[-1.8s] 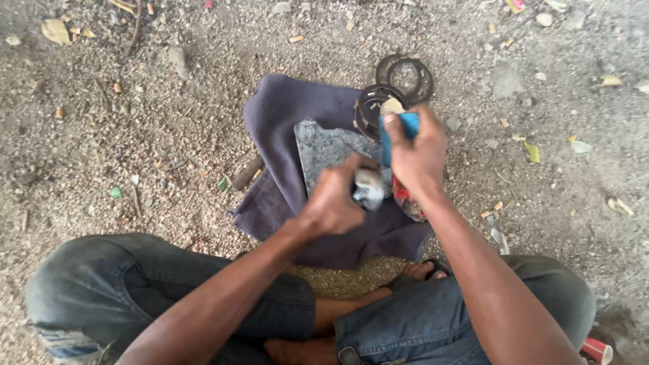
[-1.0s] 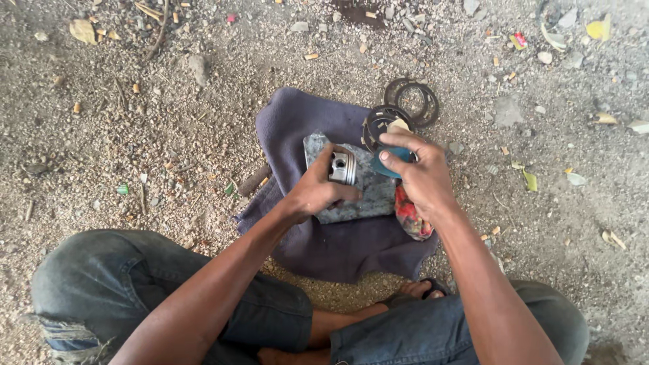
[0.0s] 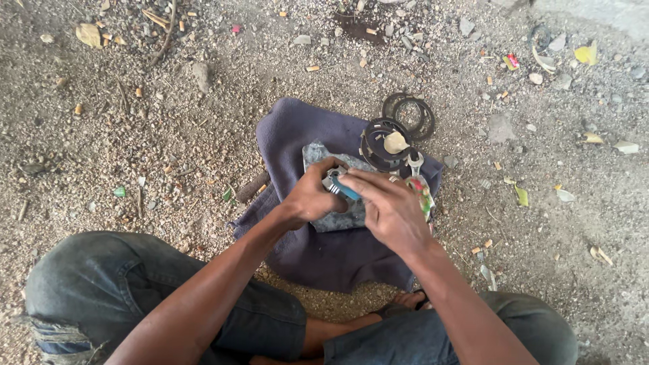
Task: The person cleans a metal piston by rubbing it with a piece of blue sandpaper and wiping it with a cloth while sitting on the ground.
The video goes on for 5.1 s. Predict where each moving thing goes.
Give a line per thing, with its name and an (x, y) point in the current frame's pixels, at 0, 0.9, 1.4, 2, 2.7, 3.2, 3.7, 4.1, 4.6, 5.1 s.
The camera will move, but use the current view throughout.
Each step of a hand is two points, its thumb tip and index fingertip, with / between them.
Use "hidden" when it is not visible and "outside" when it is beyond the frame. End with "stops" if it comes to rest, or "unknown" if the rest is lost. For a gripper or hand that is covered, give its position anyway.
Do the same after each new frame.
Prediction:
blue sandpaper piece: (349, 189) (362, 175) (344, 194) (353, 191) (350, 193) (347, 198) (364, 178) (366, 177) (354, 192) (395, 170)
left hand: (343, 209)/(349, 174) (349, 202)/(350, 166) (351, 195)/(352, 163) (354, 200)/(353, 163) (355, 197)/(354, 157) (355, 203)/(352, 160) (354, 200)/(356, 160) (355, 200)/(354, 160) (353, 202)/(352, 162) (350, 201)/(348, 155)
right hand: (372, 197)/(342, 178) (380, 179)/(353, 161) (369, 201)/(345, 185) (375, 200)/(352, 181) (373, 198)/(348, 188) (370, 199)/(344, 183) (383, 179)/(358, 163) (384, 176)/(359, 160) (378, 201)/(353, 183) (401, 157)/(394, 141)

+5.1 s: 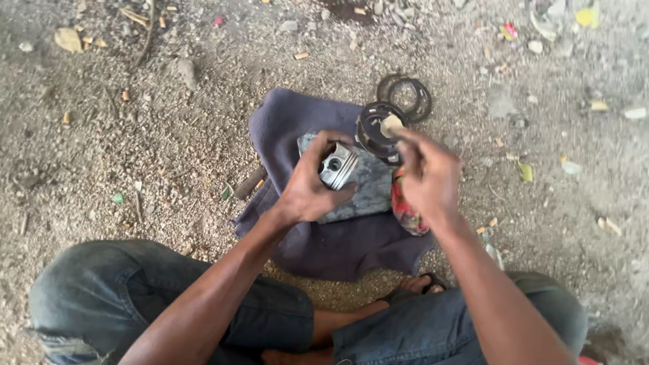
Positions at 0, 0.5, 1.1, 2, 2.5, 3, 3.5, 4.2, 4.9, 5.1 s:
blue sandpaper piece: (398, 156) (373, 167) (342, 182) (350, 189) (358, 182) (369, 164) (343, 204) (350, 176) (358, 148) (358, 152)
left hand: (352, 190)/(347, 143) (345, 190)/(350, 136) (342, 195)/(342, 147) (349, 197)/(347, 148) (351, 193)/(351, 146) (353, 191)/(350, 147) (357, 205)/(354, 148) (341, 174)/(347, 135) (345, 171)/(337, 114) (345, 170)/(336, 133)
right hand: (403, 142)/(395, 125) (368, 164)/(358, 149) (369, 190)/(342, 177) (379, 189)/(354, 180) (385, 189)/(359, 169) (391, 164)/(362, 149) (390, 169)/(362, 155) (378, 157)/(369, 144) (362, 160)/(350, 151) (364, 159)/(352, 150)

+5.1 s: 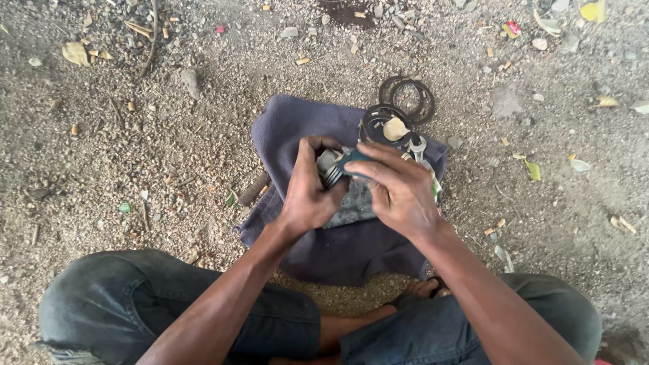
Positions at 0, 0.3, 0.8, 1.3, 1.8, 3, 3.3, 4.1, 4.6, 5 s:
metal piston: (331, 167) (328, 162) (330, 170) (329, 172) (317, 186) (319, 191) (318, 189) (324, 191) stops
blue sandpaper piece: (354, 163) (333, 195) (362, 178) (389, 163) (338, 177) (335, 180) (327, 202) (346, 191) (344, 189) (344, 186)
left hand: (342, 181)/(331, 144) (352, 191)/(333, 148) (341, 185)/(333, 148) (343, 185)/(333, 152) (315, 156)/(315, 143) (319, 171)/(314, 163) (320, 170)/(316, 164) (324, 169)/(317, 161) (327, 168)/(320, 163) (327, 173)/(319, 166)
right hand: (360, 170)/(347, 162) (344, 203)/(331, 202) (363, 170)/(349, 170) (399, 150)/(379, 143) (348, 186)/(340, 175) (354, 187)/(330, 184) (358, 209)/(329, 204) (364, 205)/(337, 197) (366, 201)/(339, 192) (367, 207)/(342, 194)

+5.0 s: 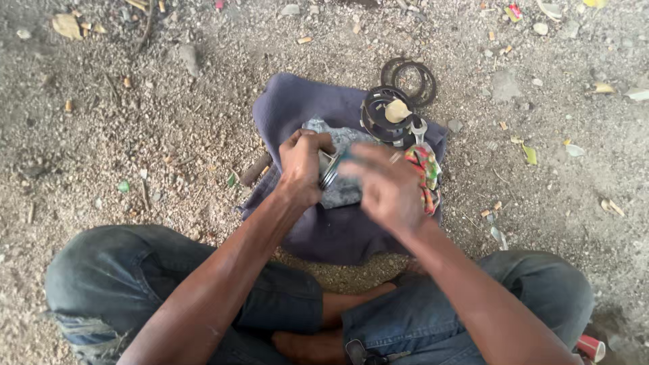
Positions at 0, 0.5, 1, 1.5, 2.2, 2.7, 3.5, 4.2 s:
metal piston: (328, 168) (331, 171) (329, 168) (328, 167) (333, 173) (329, 167) (342, 179) (343, 195)
blue sandpaper piece: (346, 159) (347, 161) (334, 178) (328, 192) (399, 144) hidden hidden hidden
left hand: (328, 148)/(321, 141) (332, 146)/(324, 141) (331, 144)/(327, 141) (332, 145)/(321, 138) (335, 148)/(326, 129) (323, 135)/(325, 132) (339, 139)/(340, 145) (344, 129)/(341, 156)
right hand: (368, 180)/(344, 166) (374, 174)/(347, 163) (364, 185)/(343, 175) (354, 211)/(337, 201) (408, 148)/(391, 130) (360, 173)/(352, 160) (342, 203)/(354, 153) (340, 217)/(349, 173)

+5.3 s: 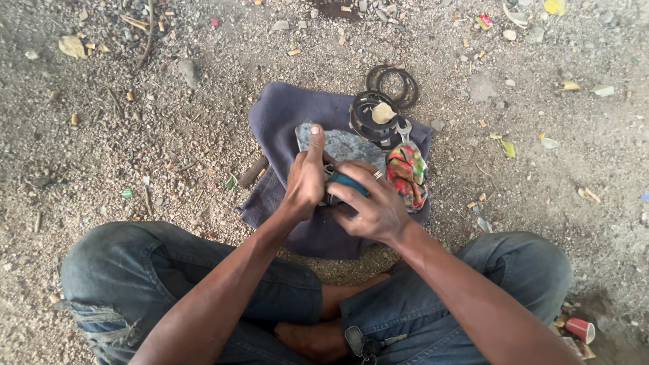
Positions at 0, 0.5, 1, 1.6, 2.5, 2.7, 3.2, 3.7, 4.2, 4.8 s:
blue sandpaper piece: (347, 185) (346, 185) (352, 177) (353, 187) (344, 199) (348, 187) (360, 186) (360, 187) (348, 176) (360, 180)
left hand: (312, 126)/(333, 164) (309, 126)/(334, 158) (315, 125)/(334, 158) (321, 128)/(337, 161) (324, 130)/(335, 163) (321, 131)/(334, 163) (322, 136)/(333, 163) (327, 144)/(337, 164) (328, 146)/(339, 161) (323, 141)/(333, 159)
right hand: (331, 209)/(332, 186) (330, 196)/(331, 178) (338, 190)/(336, 176) (338, 196)/(336, 178) (334, 208)/(330, 196) (337, 194)/(337, 178) (345, 187)/(341, 172) (348, 187)/(341, 174) (352, 190)/(346, 179) (350, 187)/(344, 178)

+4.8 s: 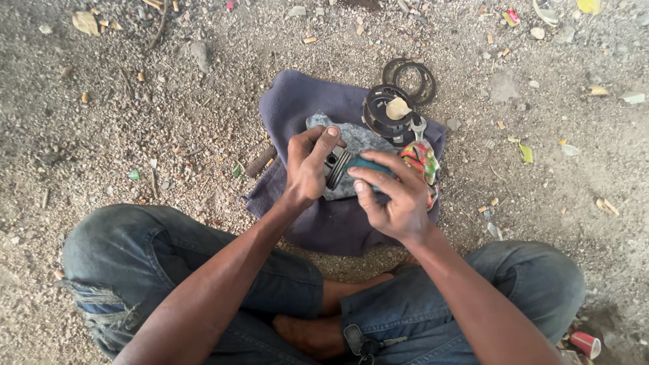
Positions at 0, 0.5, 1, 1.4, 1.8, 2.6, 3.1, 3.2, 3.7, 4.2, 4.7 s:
blue sandpaper piece: (368, 172) (351, 179) (356, 169) (387, 136) (378, 151) (357, 182) (357, 179) (356, 179) (354, 183) (356, 182) (362, 184)
left hand: (332, 129)/(341, 148) (329, 129)/(340, 149) (333, 126)/(343, 151) (326, 126)/(339, 145) (333, 132)/(335, 149) (335, 145)/(333, 150) (337, 146)/(334, 153) (337, 146)/(334, 153) (335, 145)/(332, 152) (330, 145)/(328, 154) (338, 150)/(336, 157)
right hand: (357, 180)/(352, 170) (341, 191)/(336, 182) (347, 192)/(340, 180) (394, 142)/(391, 131) (394, 155)/(395, 149) (350, 160)/(353, 151) (351, 157)/(349, 154) (349, 157)/(348, 154) (351, 157)/(348, 164) (348, 160)/(351, 168) (355, 162)/(357, 170)

